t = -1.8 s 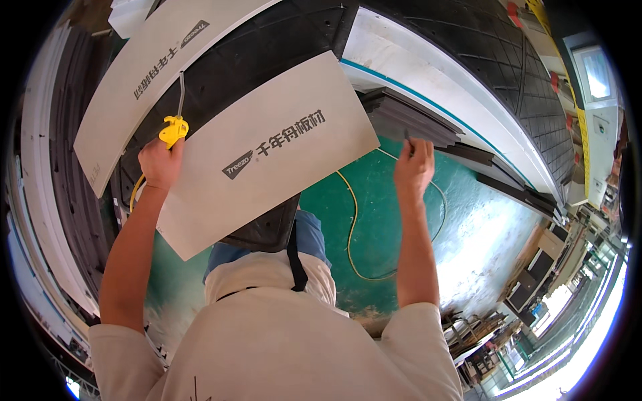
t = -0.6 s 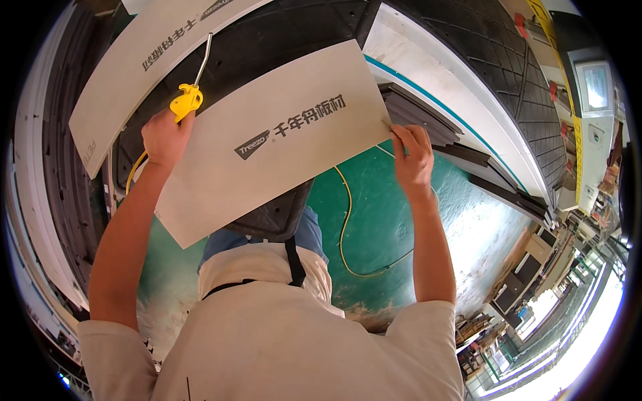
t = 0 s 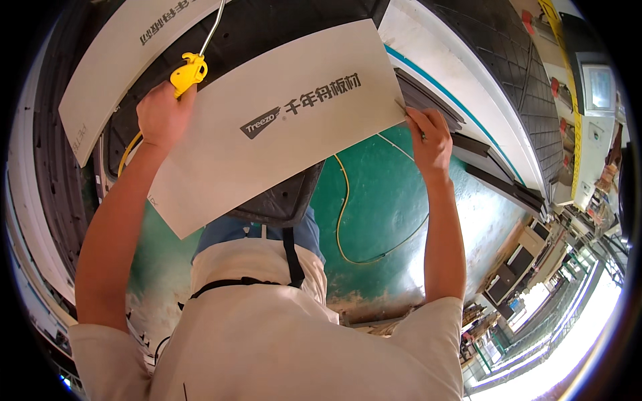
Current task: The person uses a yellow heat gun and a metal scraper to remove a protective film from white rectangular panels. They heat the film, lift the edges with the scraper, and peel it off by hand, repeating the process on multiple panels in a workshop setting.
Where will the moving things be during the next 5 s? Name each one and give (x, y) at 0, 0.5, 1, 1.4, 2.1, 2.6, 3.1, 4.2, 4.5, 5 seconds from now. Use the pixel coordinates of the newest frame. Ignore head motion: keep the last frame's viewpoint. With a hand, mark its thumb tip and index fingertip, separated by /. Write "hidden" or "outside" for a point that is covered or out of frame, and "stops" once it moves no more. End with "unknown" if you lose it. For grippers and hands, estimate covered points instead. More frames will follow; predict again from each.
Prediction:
yellow air gun with hose: (189, 73) (192, 72) (196, 66) (208, 55) (213, 58) (210, 68) (208, 77) (115, 185) (151, 262) (137, 278)
small metal scraper: (401, 104) (373, 123) (367, 130) (309, 143) (298, 153) (196, 231) (182, 235) (418, 139) (365, 131) (233, 157)
left hand: (192, 84)/(177, 90) (192, 84)/(179, 90) (196, 82)/(184, 85) (202, 78)/(190, 77) (205, 78)/(196, 78) (203, 75)/(197, 77) (205, 79)/(202, 79) (120, 193)/(112, 191) (166, 268)/(162, 274) (148, 288)/(148, 298)
right hand: (412, 120)/(411, 112) (376, 136)/(374, 130) (369, 136)/(370, 130) (321, 161)/(322, 162) (306, 171)/(305, 172) (203, 239)/(197, 239) (177, 258)/(174, 258) (414, 146)/(417, 141) (358, 144)/(357, 137) (236, 172)/(236, 169)

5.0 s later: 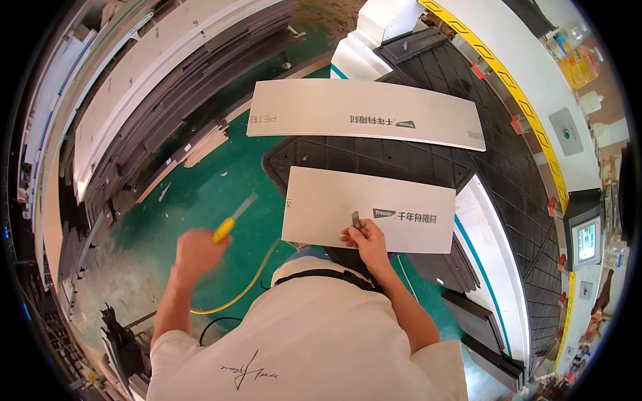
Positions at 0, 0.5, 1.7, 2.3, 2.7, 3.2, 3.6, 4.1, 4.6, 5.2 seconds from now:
short white panel: (369, 211) (369, 211) (370, 207) (369, 212) (378, 222) (365, 209) (361, 213) (362, 212) stops
yellow air gun with hose: (224, 230) (278, 263) (377, 268) (263, 213) (238, 188) (259, 188) (256, 221) (264, 223) (273, 224) (262, 235)
small metal scraper: (356, 220) (422, 232) (450, 240) (453, 242) (493, 233) (452, 184) (446, 173) (442, 169) (266, 176) hidden
left hand: (228, 242)/(212, 249) (284, 283)/(250, 283) (376, 278)/(358, 263) (275, 223)/(272, 211) (260, 199)/(266, 199) (277, 194)/(272, 187) (277, 227)/(274, 222) (283, 229)/(282, 228) (292, 228)/(292, 227) (278, 241)/(288, 233)
right hand: (353, 228)/(351, 227) (417, 236)/(413, 234) (450, 243)/(446, 241) (451, 248)/(449, 245) (489, 236)/(484, 232) (451, 188)/(448, 190) (445, 179)/(448, 178) (440, 172)/(443, 172) (275, 181)/(276, 180) (300, 257)/(293, 255)

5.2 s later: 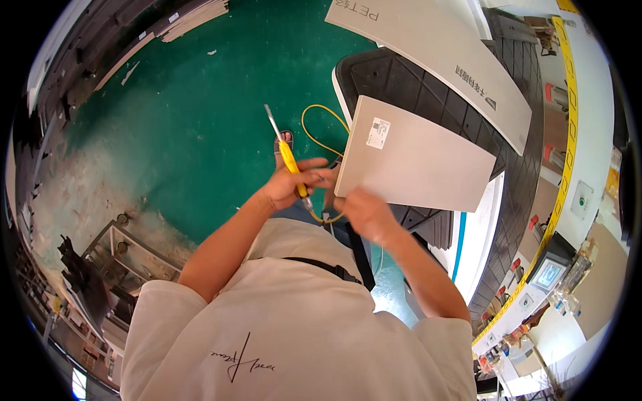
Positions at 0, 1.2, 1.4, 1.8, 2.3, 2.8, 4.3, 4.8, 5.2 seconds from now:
short white panel: (417, 160) (400, 153) (398, 154) (395, 156) (399, 149) (419, 158) (423, 155) stops
yellow air gun with hose: (289, 158) (321, 130) (321, 131) (314, 134) (323, 131) (328, 130) (364, 244) (485, 194) (494, 232)
small metal scraper: hidden (490, 161) (485, 159) (468, 197) (451, 193) (471, 203) (435, 223) (535, 241) (592, 244)
left hand: (317, 175)/(323, 162) (341, 153)/(321, 146) (345, 150)/(322, 143) (336, 151)/(315, 145) (343, 150)/(320, 149) (349, 149)/(326, 152) (365, 257)/(341, 244) (484, 201)/(466, 193) (490, 245)/(478, 232)
right hand: (348, 205)/(341, 202) (492, 165)/(493, 162) (490, 165)/(489, 162) (473, 208)/(471, 201) (451, 205)/(453, 204) (468, 211)/(470, 208) (431, 221)/(427, 219) (532, 242)/(532, 242) (588, 245)/(589, 244)

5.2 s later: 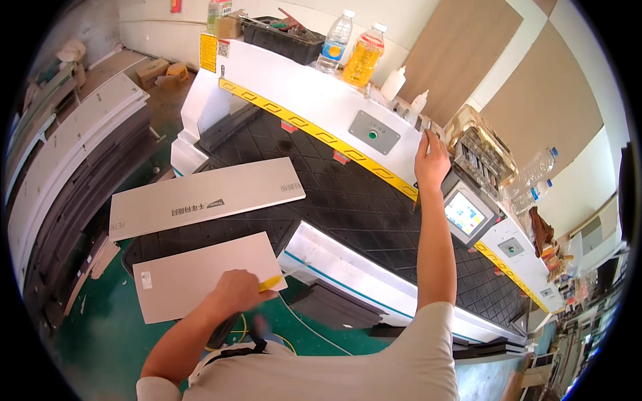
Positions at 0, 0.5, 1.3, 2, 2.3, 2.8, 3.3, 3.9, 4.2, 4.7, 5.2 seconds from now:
short white panel: (209, 276) (209, 276) (209, 276) (203, 281) (187, 278) (162, 285) (115, 385) hidden hidden hidden hidden
yellow air gun with hose: (269, 284) (213, 271) (264, 303) (275, 339) (258, 376) (253, 363) outside outside outside hidden hidden
left hand: (273, 296)/(250, 297) (229, 262)/(236, 274) (168, 322)/(164, 296) (172, 313)/(175, 295) (149, 295)/(149, 285) (130, 289)/(129, 288) outside unknown
right hand: (424, 137)/(426, 132) (385, 109)/(389, 97) (274, 317)/(275, 328) (266, 362)/(272, 359) (261, 384)/(265, 383) (232, 364)/(235, 363) (180, 362)/(192, 362) outside outside unknown

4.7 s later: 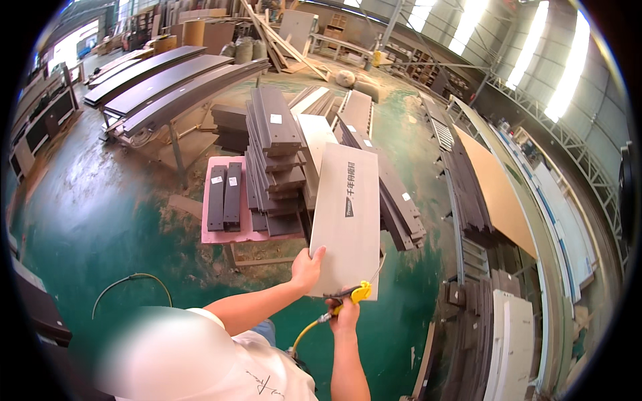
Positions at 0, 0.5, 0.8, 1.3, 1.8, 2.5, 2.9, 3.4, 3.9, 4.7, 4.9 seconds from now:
short white panel: (346, 216) (330, 154) (325, 150) hidden hidden hidden hidden hidden hidden hidden hidden
yellow air gun with hose: (360, 293) (363, 197) (352, 220) outside outside hidden hidden hidden hidden hidden hidden
left hand: (323, 246)/(315, 255) (325, 198)/(324, 209) (326, 231)/(323, 246) (318, 345)/(311, 343) outside unknown
right hand: (347, 290)/(343, 292) (350, 201)/(348, 199) (344, 230)/(341, 227) outside outside unknown

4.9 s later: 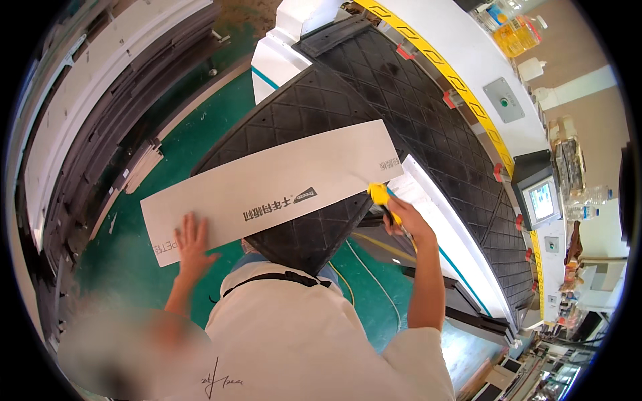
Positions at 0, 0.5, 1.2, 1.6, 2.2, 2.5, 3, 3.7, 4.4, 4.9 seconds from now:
long white panel: (275, 188) (277, 188) (277, 188) (277, 188) (279, 181) (272, 140) (267, 135) (251, 138) (295, 157) (288, 193)
yellow air gun with hose: (379, 194) (308, 240) (375, 209) (374, 212) (325, 258) (311, 229) (417, 172) (178, 211) (470, 243) (407, 246)
left hand: (215, 254)/(202, 218) (236, 234)/(242, 204) (233, 232)/(242, 203) (234, 232)/(243, 203) (224, 223)/(240, 195) (237, 153)/(230, 139) (252, 137)/(234, 127) (254, 136)/(251, 115) (135, 224)/(149, 203) (180, 252)/(190, 230)
right hand: (399, 193)/(391, 198) (331, 242)/(322, 238) (380, 221)/(377, 212) (377, 224)/(374, 213) (339, 273)/(328, 252) (323, 245)/(325, 219) (411, 179)/(406, 179) (206, 236)/(196, 214) (469, 248)/(462, 250) (416, 256)/(407, 263)

